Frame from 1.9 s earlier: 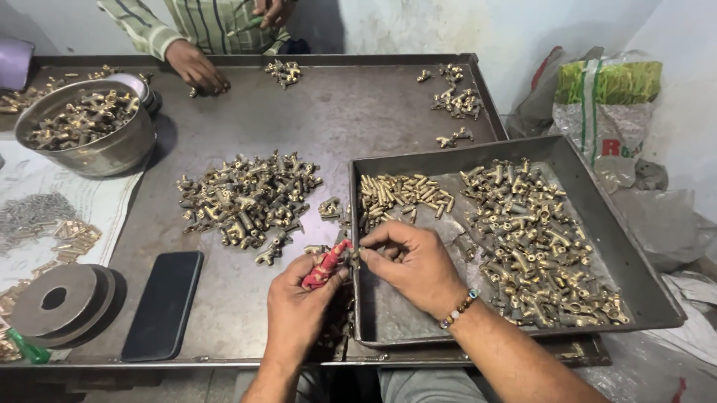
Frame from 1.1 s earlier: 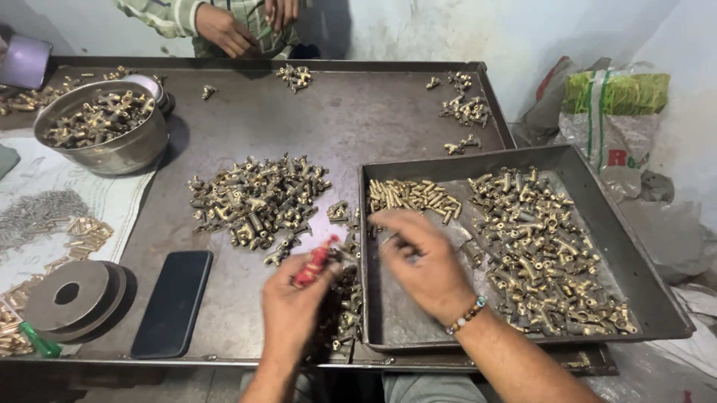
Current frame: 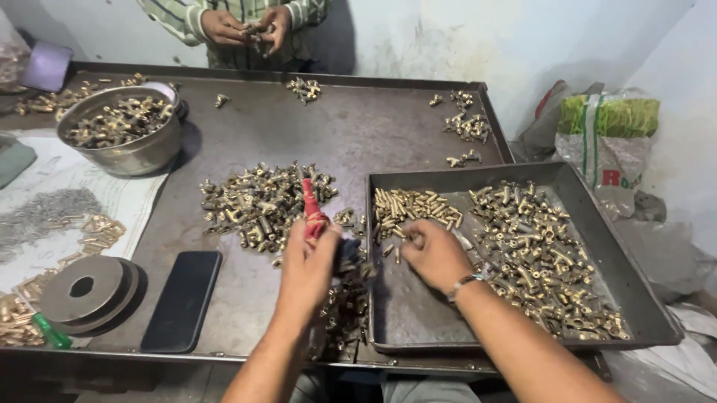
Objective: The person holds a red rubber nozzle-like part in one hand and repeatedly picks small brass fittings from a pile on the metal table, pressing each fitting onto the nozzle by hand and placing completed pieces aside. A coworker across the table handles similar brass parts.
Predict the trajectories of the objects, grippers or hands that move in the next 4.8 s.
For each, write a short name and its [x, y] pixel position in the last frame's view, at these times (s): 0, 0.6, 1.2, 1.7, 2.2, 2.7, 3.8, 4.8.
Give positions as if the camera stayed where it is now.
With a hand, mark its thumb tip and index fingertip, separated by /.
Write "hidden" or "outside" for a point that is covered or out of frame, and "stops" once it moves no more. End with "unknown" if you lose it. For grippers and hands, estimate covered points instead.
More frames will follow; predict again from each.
red nozzle bottle: [311, 209] [367, 239] [370, 258] [321, 253] [329, 251] [354, 253] [271, 219] [355, 234]
dark cloth rag: [348, 254] [380, 261] hidden hidden hidden hidden hidden [366, 273]
small brass pin: [400, 234] hidden hidden [388, 238] [379, 246] [368, 250] hidden hidden
small brass pin: hidden hidden hidden hidden hidden hidden [402, 249] [399, 230]
left hand: [334, 228]/[329, 235] [371, 258]/[361, 248] [382, 269]/[364, 263] [333, 264]/[313, 262] [332, 264]/[325, 247] [369, 268]/[358, 253] [286, 230]/[259, 225] [365, 244]/[347, 228]
right hand: [404, 250]/[404, 240] [392, 255]/[383, 250] [398, 253]/[388, 265] [396, 244]/[393, 235] [387, 249]/[385, 241] [378, 253]/[379, 246] [406, 261]/[412, 251] [373, 269]/[375, 266]

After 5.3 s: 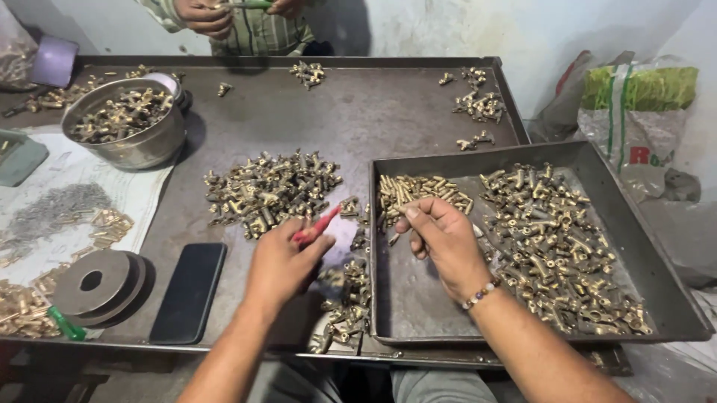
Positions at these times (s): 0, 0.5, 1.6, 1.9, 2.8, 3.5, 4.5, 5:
red nozzle bottle: [316, 228] [327, 241] [350, 239] [353, 240] [347, 248] [333, 253] [326, 250] [292, 192]
small brass pin: [401, 209] [386, 221] [374, 237] [376, 238] [366, 248] hidden hidden hidden
brass valve fitting: hidden hidden [363, 243] [364, 247] [360, 255] [353, 253] [345, 255] hidden
left hand: [329, 241]/[307, 247] [340, 253]/[328, 243] [353, 254]/[342, 252] [356, 253]/[345, 251] [356, 259]/[349, 257] [344, 263]/[337, 264] [337, 260]/[333, 261] [294, 201]/[279, 205]
right hand: [409, 212]/[402, 215] [396, 225]/[395, 223] [384, 240]/[380, 228] [385, 238]/[385, 229] [374, 251]/[374, 242] [368, 262]/[357, 244] [403, 225]/[396, 207] [398, 250]/[390, 234]

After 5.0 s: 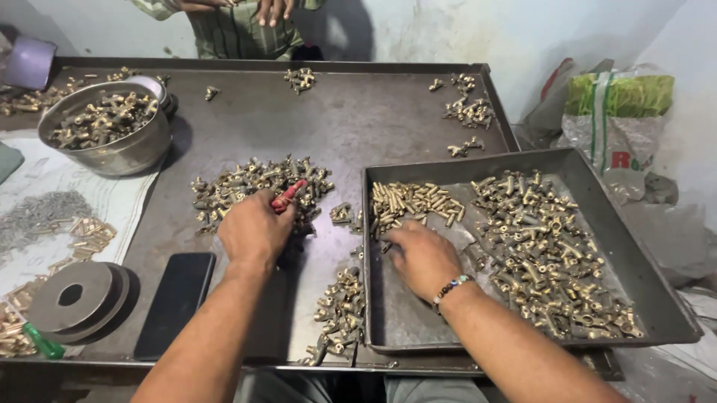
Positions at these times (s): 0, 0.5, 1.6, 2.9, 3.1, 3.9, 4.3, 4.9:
red nozzle bottle: [287, 196] [269, 200] [353, 219] [306, 291] [315, 302] [308, 283] [280, 263] [261, 239]
dark cloth rag: hidden hidden [368, 267] hidden hidden [323, 327] [304, 305] hidden
small brass pin: hidden [387, 230] hidden [362, 235] [362, 238] [342, 285] hidden hidden
brass valve fitting: hidden hidden hidden hidden hidden [335, 289] [306, 262] hidden
left hand: [289, 205]/[273, 208] [286, 206]/[264, 223] [361, 241]/[348, 209] [315, 307]/[310, 295] [321, 317]/[314, 302] [326, 295]/[326, 292] [299, 268]/[296, 272] [275, 245]/[253, 258]
right hand: [394, 254]/[386, 237] [394, 233]/[393, 228] [376, 238]/[370, 251] [371, 239]/[369, 233] [370, 242]/[370, 237] [351, 288]/[349, 279] [356, 264]/[348, 229] [424, 216]/[425, 204]

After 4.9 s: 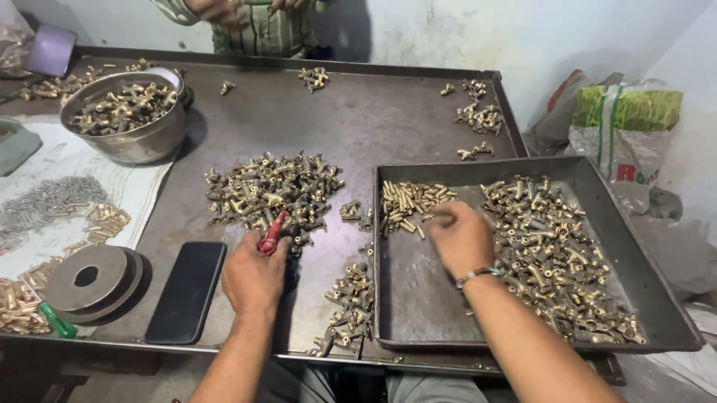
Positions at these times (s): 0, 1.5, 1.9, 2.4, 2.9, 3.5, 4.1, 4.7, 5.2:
red nozzle bottle: [273, 233] [344, 221] [352, 226] [309, 219] [354, 263] [343, 255] [358, 262] [326, 239] [325, 238]
dark cloth rag: hidden [367, 260] [371, 261] [318, 269] hidden hidden hidden [338, 294] [336, 292]
small brass pin: hidden hidden hidden [391, 207] [378, 229] [374, 232] [375, 235] [358, 255] [355, 262]
left hand: [287, 240]/[265, 251] [361, 236]/[352, 227] [365, 240]/[351, 232] [330, 232]/[314, 247] [362, 280]/[350, 268] [353, 270]/[338, 267] [358, 276]/[352, 264] [346, 251]/[344, 264] [344, 249]/[341, 263]
right hand: [434, 218]/[435, 206] [375, 247]/[373, 243] [376, 235]/[373, 259] [397, 215]/[390, 216] [385, 232]/[386, 225] [382, 234]/[383, 229] [383, 236]/[383, 231] [368, 255]/[365, 247] [366, 262]/[363, 252]

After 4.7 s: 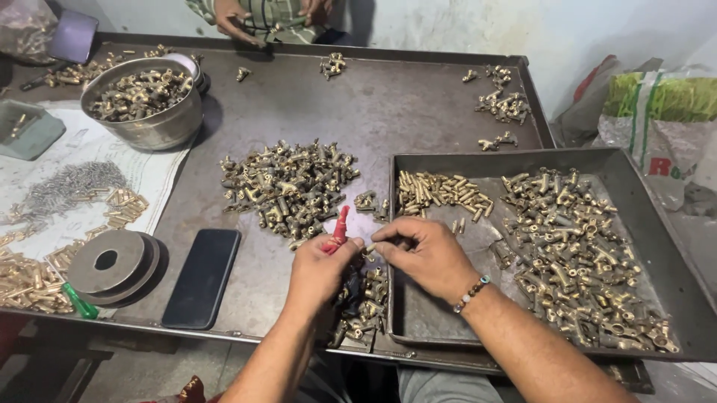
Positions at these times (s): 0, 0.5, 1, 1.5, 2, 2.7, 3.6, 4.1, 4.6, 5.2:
red nozzle bottle: [338, 229] [337, 229] [272, 215] [250, 198] [283, 213] [335, 273] [322, 300] [366, 253] [341, 240] [314, 238]
dark cloth rag: [350, 285] [348, 283] [300, 267] [288, 234] [301, 257] hidden [340, 305] [397, 245] [369, 252] [335, 254]
brass valve fitting: [363, 252] [360, 256] [307, 228] [286, 197] hidden hidden hidden hidden hidden hidden
brass valve fitting: hidden hidden hidden hidden hidden hidden hidden hidden [367, 295] [370, 271]
left hand: [359, 243]/[356, 256] [357, 240]/[353, 254] [295, 219]/[298, 229] [275, 194]/[274, 201] [301, 223]/[285, 231] [352, 281]/[330, 289] [320, 327]/[312, 304] [373, 268]/[362, 251] [359, 258]/[347, 264] [321, 262]/[320, 261]
right hand: [381, 247]/[377, 240] [378, 255]/[375, 245] [403, 219]/[404, 210] [365, 265]/[366, 248] [373, 264]/[361, 265] [459, 199]/[447, 191] [461, 231]/[464, 220] [385, 262]/[375, 250] [372, 279]/[367, 273] [373, 276]/[373, 269]

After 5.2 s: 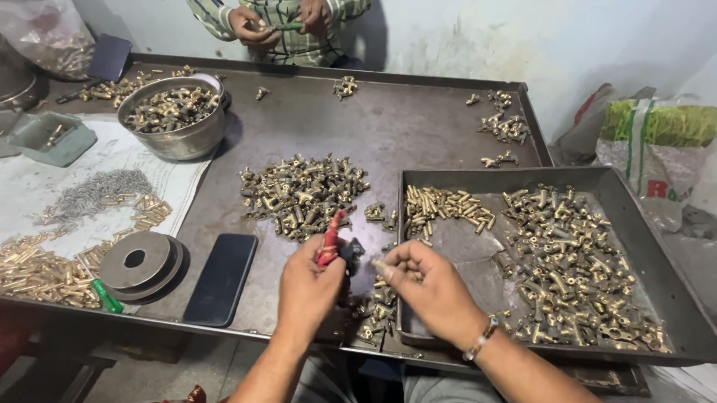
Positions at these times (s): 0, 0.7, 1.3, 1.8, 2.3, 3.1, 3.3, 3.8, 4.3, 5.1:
red nozzle bottle: [330, 238] [365, 271] [383, 275] [385, 261] [350, 241] [303, 203] [296, 195] [294, 202] [293, 187] [372, 201]
dark cloth rag: [350, 254] [385, 287] hidden hidden hidden hidden hidden hidden hidden [386, 217]
brass valve fitting: [382, 269] [405, 284] [402, 276] [405, 260] [394, 244] hidden hidden hidden hidden hidden
left hand: [337, 260]/[336, 260] [379, 275]/[380, 254] [388, 288]/[367, 285] [393, 271]/[390, 246] [368, 250]/[363, 239] [318, 210]/[303, 212] [309, 206]/[290, 205] [302, 213]/[290, 208] [313, 206]/[304, 197] [382, 222]/[374, 206]
right hand: [384, 273]/[384, 268] [405, 244]/[386, 259] [436, 232]/[375, 238] [430, 202]/[370, 218] [389, 226]/[379, 218] [426, 214]/[430, 201] [431, 228]/[441, 224] [427, 232]/[431, 219] [422, 219]/[421, 215] [390, 230]/[388, 247]

